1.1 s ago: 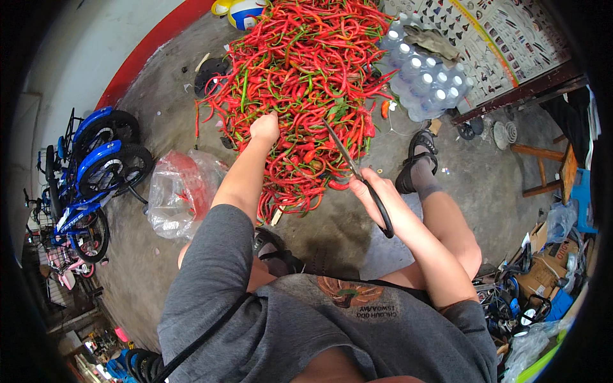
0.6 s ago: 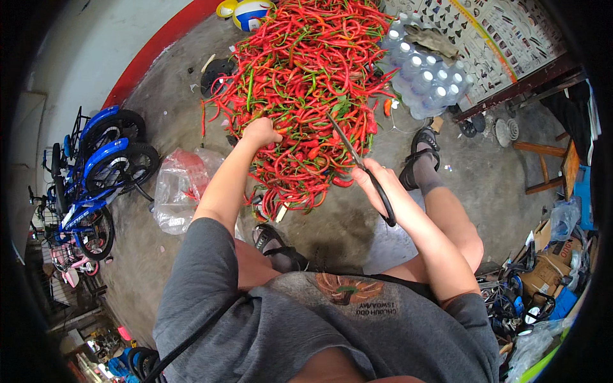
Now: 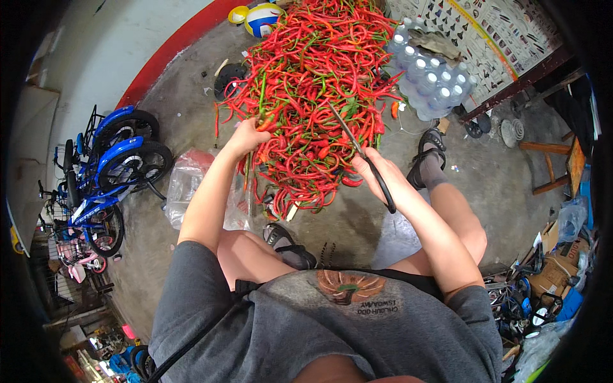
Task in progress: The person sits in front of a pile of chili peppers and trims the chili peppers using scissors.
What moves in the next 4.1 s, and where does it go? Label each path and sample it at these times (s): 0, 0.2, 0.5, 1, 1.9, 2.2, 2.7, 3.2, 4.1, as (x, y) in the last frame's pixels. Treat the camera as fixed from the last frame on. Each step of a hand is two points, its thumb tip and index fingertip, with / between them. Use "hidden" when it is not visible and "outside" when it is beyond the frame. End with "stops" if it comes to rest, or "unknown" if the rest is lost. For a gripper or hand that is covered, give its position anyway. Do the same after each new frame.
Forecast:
black-handled scissors: (365, 157) (358, 158) (349, 155) (353, 156) (360, 164) (359, 162) (356, 165) (356, 164) (353, 174)
handful of red chili peppers: (255, 135) (247, 136) (251, 149) (262, 140) (276, 151) (268, 145) (278, 153) stops
left hand: (271, 137)/(268, 128) (260, 125)/(258, 122) (259, 136)/(260, 132) (277, 145)/(278, 141) (285, 169)/(287, 160) (276, 161)/(277, 152) (281, 168)/(283, 157) stops
right hand: (352, 160)/(365, 163) (345, 161)/(356, 163) (335, 159)/(347, 161) (338, 161)/(354, 163) (343, 170)/(356, 169) (343, 179)/(361, 158) (339, 176)/(359, 167) (342, 173)/(357, 163) (341, 203)/(356, 160)

